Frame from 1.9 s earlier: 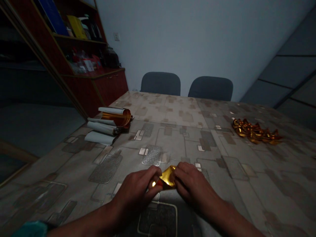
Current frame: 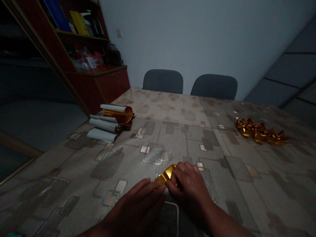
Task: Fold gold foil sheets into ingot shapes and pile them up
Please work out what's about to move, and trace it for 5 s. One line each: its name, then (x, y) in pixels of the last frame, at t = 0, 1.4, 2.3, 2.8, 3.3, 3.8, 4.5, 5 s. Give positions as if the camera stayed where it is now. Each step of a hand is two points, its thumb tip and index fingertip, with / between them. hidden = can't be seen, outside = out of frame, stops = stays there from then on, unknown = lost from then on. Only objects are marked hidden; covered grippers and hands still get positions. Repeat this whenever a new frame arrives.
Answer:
folded gold foil sheet: (166, 177) (165, 176) (167, 177) (170, 177) (170, 178) (171, 178) (173, 177) (176, 176)
left hand: (158, 207)/(169, 200) (154, 208)/(165, 197) (152, 211)/(170, 196) (154, 206)/(173, 193) (154, 208)/(172, 197) (156, 209)/(175, 193) (162, 215)/(170, 194) (162, 216)/(170, 192)
right hand: (173, 179)/(174, 184) (171, 177)/(172, 181) (174, 182)/(174, 180) (180, 177)/(179, 180) (180, 175)/(172, 173) (181, 172)/(172, 167) (185, 176)/(177, 176) (195, 174)/(191, 179)

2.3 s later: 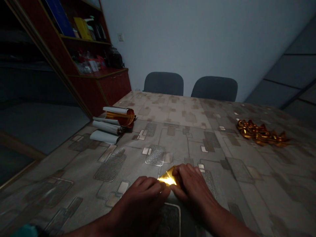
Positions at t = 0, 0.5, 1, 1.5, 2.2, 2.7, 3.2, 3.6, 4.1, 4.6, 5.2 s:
folded gold foil sheet: (168, 178) (171, 179) (172, 179) (173, 179) (175, 179) (177, 177) (176, 181) (173, 158) (174, 167) (179, 197) (181, 205)
left hand: (154, 213)/(171, 198) (156, 208)/(175, 195) (155, 210)/(174, 199) (158, 210)/(177, 195) (164, 217)/(172, 196) (164, 218)/(171, 193) (167, 206)/(175, 191) (163, 159)/(165, 153) (168, 163)/(173, 164) (177, 184)/(179, 192) (182, 193)/(177, 203)
right hand: (176, 184)/(175, 181) (182, 179)/(180, 181) (182, 176)/(173, 174) (183, 174)/(174, 169) (186, 178)/(178, 177) (196, 176)/(193, 180) (189, 177)/(190, 179) (188, 167)/(196, 170) (182, 174)/(191, 177) (179, 177)/(186, 181) (178, 177)/(181, 186)

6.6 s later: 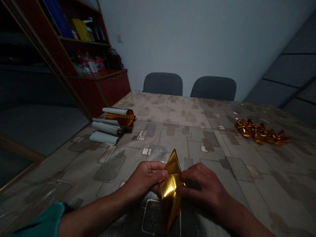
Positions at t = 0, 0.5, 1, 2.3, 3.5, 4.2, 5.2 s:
folded gold foil sheet: (171, 188) (171, 188) (170, 185) (173, 176) (180, 188) (183, 185) (178, 187)
left hand: (174, 172)/(172, 179) (172, 171)/(169, 170) (173, 171)/(169, 169) (171, 167)/(163, 167) (181, 196)/(180, 204) (184, 193)/(183, 194) unknown
right hand: (181, 191)/(172, 188) (178, 193)/(177, 196) (178, 194)/(174, 193) (184, 179)/(184, 170) (180, 187)/(183, 191) (184, 196)/(183, 194) (189, 185)/(188, 191)

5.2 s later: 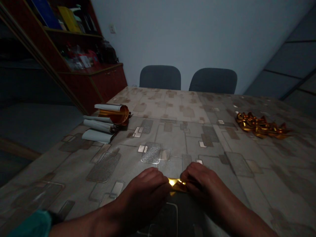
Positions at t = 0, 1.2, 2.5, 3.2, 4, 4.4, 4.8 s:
folded gold foil sheet: (175, 184) (176, 182) (177, 184) (178, 184) (182, 187) (182, 184) (184, 185)
right hand: (187, 182)/(185, 188) (196, 193)/(183, 190) (189, 216)/(179, 191) (191, 220)/(180, 193) (196, 206)/(182, 187) (194, 203)/(180, 184) (204, 215)/(184, 193)

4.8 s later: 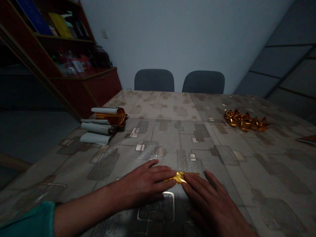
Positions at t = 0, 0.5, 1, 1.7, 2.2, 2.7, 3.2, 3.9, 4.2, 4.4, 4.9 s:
folded gold foil sheet: (179, 177) (175, 177) (171, 175) (171, 164) (170, 164) (169, 163) (169, 165) (162, 165) (167, 173) stops
left hand: (163, 193)/(178, 185) (169, 179)/(172, 179) (165, 180)/(166, 176) (169, 161)/(170, 163) (169, 164)/(166, 163) (167, 160)/(165, 160) (169, 165)/(166, 165) (162, 155)/(158, 158) (168, 164)/(164, 170) (168, 164)/(164, 170) (162, 153)/(167, 166)
right hand: (198, 202)/(179, 184) (186, 182)/(183, 186) (178, 175)/(174, 177) (173, 161)/(178, 170) (176, 160)/(178, 167) (176, 160)/(178, 166) (171, 165)/(171, 170) (183, 157)/(179, 155) (175, 174)/(171, 178) stops

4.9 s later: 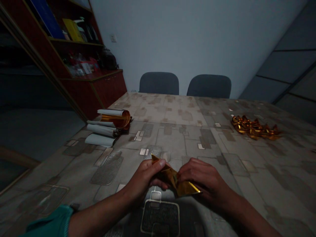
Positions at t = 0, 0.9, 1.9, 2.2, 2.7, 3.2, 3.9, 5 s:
folded gold foil sheet: (174, 180) (177, 177) (172, 179) (170, 179) (176, 176) (182, 185) (182, 201) (185, 196)
left hand: (168, 160)/(172, 173) (173, 166)/(168, 167) (172, 167)/(168, 168) (173, 167)/(170, 168) (175, 170)/(164, 171) (173, 174)/(177, 170) (173, 205)/(184, 200) (181, 205)/(174, 197)
right hand: (183, 184)/(178, 187) (186, 182)/(179, 183) (184, 179)/(173, 179) (171, 180)/(175, 174) (179, 171)/(182, 175) (183, 179)/(186, 181) (184, 192)/(186, 192) (181, 190)/(183, 192)

